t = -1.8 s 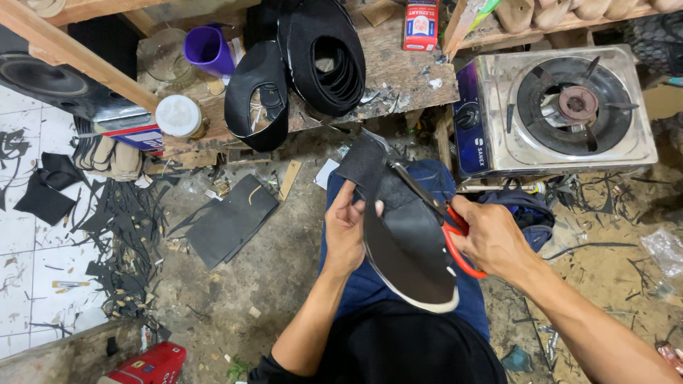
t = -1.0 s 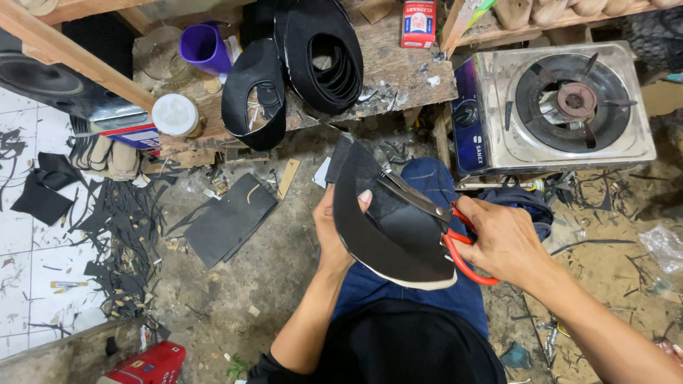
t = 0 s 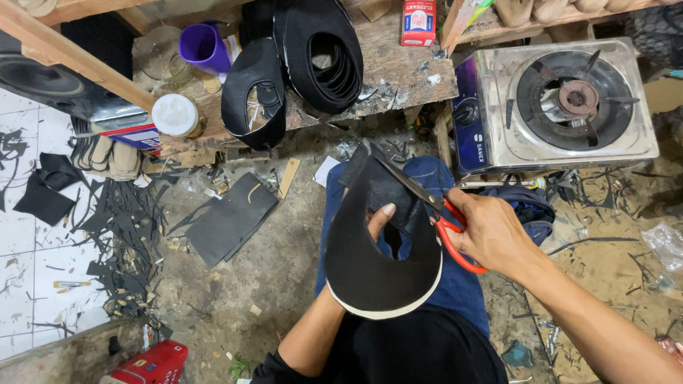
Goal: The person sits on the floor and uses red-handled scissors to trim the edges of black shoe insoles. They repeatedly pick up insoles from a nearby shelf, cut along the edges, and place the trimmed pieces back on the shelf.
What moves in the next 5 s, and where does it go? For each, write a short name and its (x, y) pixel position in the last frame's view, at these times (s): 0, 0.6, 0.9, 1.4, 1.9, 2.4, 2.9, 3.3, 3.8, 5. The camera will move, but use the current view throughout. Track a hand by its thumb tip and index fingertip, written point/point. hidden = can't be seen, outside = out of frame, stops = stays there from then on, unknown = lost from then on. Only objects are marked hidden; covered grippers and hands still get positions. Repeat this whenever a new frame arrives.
red-handled scissors: (438, 211) (439, 207) (440, 201) (445, 196) (445, 197) (473, 160) (466, 175) (494, 173) (445, 230) (434, 234)
black shoe piece with white edge: (382, 240) (365, 236) (321, 171) (322, 166) (347, 159) (395, 186) (394, 177) (421, 199) (352, 160) (360, 164)
left hand: (391, 207)/(386, 212) (375, 197)/(360, 166) (376, 200)/(359, 162) (376, 203)/(361, 162) (381, 208)/(371, 164) (403, 249)/(424, 213) (363, 199)/(372, 187) (409, 220)/(415, 212) (378, 179)/(350, 150) (381, 182)/(364, 152)
right hand: (433, 224)/(459, 213) (432, 224)/(457, 203) (428, 218)/(459, 188) (431, 217)/(465, 184) (432, 214)/(465, 193) (434, 191)/(450, 169) (440, 183)/(461, 177) (440, 200)/(460, 188) (442, 240)/(428, 240) (430, 239)/(437, 258)

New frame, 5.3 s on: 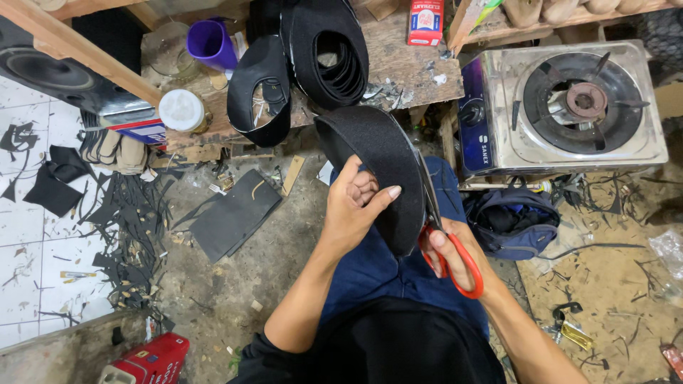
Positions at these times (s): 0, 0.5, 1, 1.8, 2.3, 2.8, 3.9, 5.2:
red-handled scissors: (438, 229) (437, 234) (438, 234) (433, 233) (435, 233) (432, 235) (443, 216) (440, 212)
black shoe piece with white edge: (379, 171) (384, 177) (383, 179) (388, 179) (395, 185) (388, 180) (388, 178) (327, 37)
left hand: (398, 193)/(383, 162) (397, 190)/(382, 151) (392, 185)/(380, 155) (396, 188)/(370, 149) (401, 196)/(380, 155) (383, 181)/(379, 154) (393, 198)/(390, 168) (330, 110)/(318, 85)
right hand: (437, 233)/(435, 251) (437, 243)/(420, 242) (435, 237)/(438, 259) (427, 235)/(431, 255) (429, 231)/(431, 253) (421, 237)/(429, 255) (439, 220)/(433, 242) (433, 210)/(429, 234)

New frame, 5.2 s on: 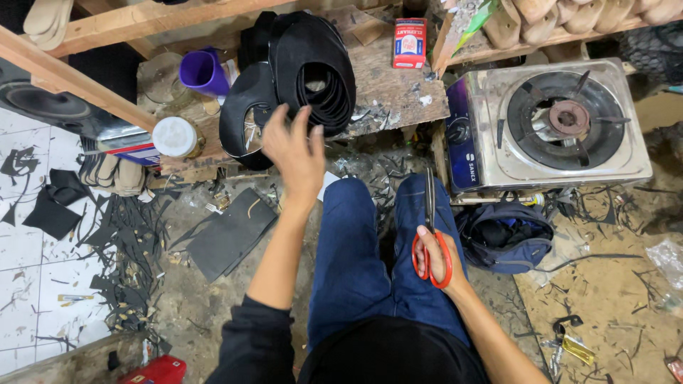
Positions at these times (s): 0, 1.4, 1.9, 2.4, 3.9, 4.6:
red-handled scissors: (430, 230) (471, 219) (432, 233) (463, 221) (429, 239) (427, 235)
black shoe piece with white edge: (248, 112) (404, 206) (364, 207) (387, 205) (368, 227) (349, 231)
left hand: (318, 135)/(305, 111) (314, 232)/(311, 217) (377, 226)/(365, 192) (370, 223)/(364, 189) (358, 225)/(340, 188) (359, 221)/(340, 216)
right hand: (423, 228)/(421, 252) (422, 230)/(428, 198) (417, 242)/(412, 241) (418, 241)/(431, 227) (419, 257)/(446, 233) (415, 255)/(444, 223)

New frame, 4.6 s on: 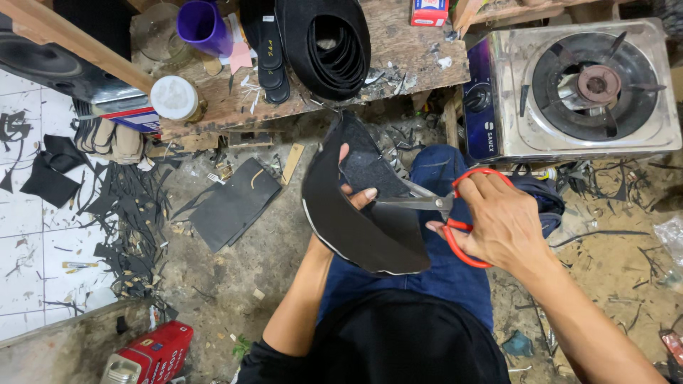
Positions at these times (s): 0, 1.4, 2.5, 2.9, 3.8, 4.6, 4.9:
red-handled scissors: (445, 206) (444, 209) (435, 211) (448, 211) (522, 151) (485, 179) (477, 176)
black shoe piece with white edge: (357, 203) (400, 237) (400, 250) (380, 217) (436, 145) (351, 32) (328, 24)
left hand: (370, 192)/(349, 186) (369, 187)/(355, 163) (385, 197)/(374, 171) (363, 182)/(342, 150) (381, 222)/(367, 182) (361, 112)/(348, 112) (365, 79)/(342, 61)
right hand: (431, 226)/(464, 193) (437, 217)/(464, 215) (431, 211)/(458, 215) (447, 222)/(464, 211) (475, 164)/(500, 156) (461, 179)/(446, 185) (451, 180)/(445, 184)

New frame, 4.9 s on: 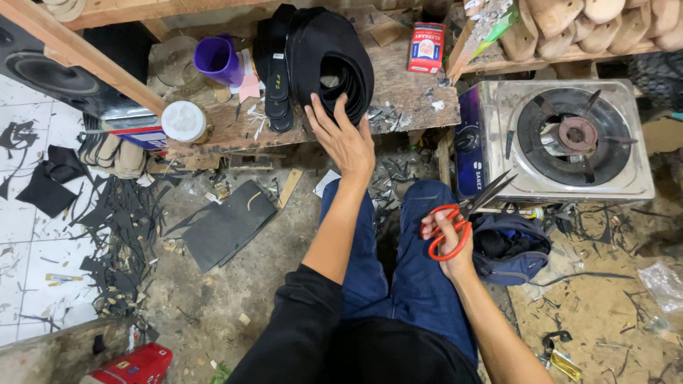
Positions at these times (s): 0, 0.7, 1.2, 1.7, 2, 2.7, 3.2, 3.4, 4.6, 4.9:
red-handled scissors: (465, 211) (460, 213) (460, 213) (456, 215) (456, 212) (459, 213) (454, 212) (453, 213) (448, 213) (422, 169)
stack of nested black shoe pieces: (329, 70) (321, 67) (332, 76) (310, 68) (299, 109) (271, 140) (52, 3) outside outside outside
left hand: (364, 116)/(343, 99) (353, 103)/(336, 75) (365, 126)/(343, 82) (318, 129)/(298, 89) (214, 160)/(248, 141) (228, 225)/(224, 188) (128, 34)/(65, 9) outside unknown
right hand: (441, 214)/(435, 217) (436, 214)/(432, 216) (435, 213)/(431, 215) (433, 212)/(431, 213) (433, 213)/(431, 214) (436, 213)/(434, 214) (432, 212)/(428, 215) (432, 212)/(429, 214) (425, 211)/(427, 212) (410, 172)/(424, 168)

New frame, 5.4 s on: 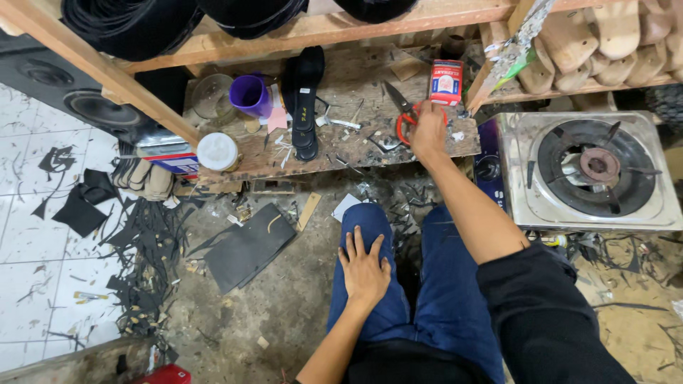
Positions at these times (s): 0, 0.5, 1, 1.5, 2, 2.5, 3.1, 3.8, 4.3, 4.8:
left hand: (385, 260)/(379, 235) (387, 247)/(379, 221) (394, 225)/(412, 217) (400, 225)/(409, 223) (413, 250)/(424, 241) (388, 256)/(378, 226) (398, 225)/(382, 199) (393, 221)/(386, 203) stops
right hand: (411, 122)/(418, 104) (426, 204)/(432, 180) (395, 245)/(399, 217) (420, 228)/(400, 219) (432, 213)/(418, 205) (425, 249)/(438, 216) (418, 224)/(429, 207) (422, 208)/(421, 207) (430, 210)/(435, 204) (415, 226)/(415, 216)

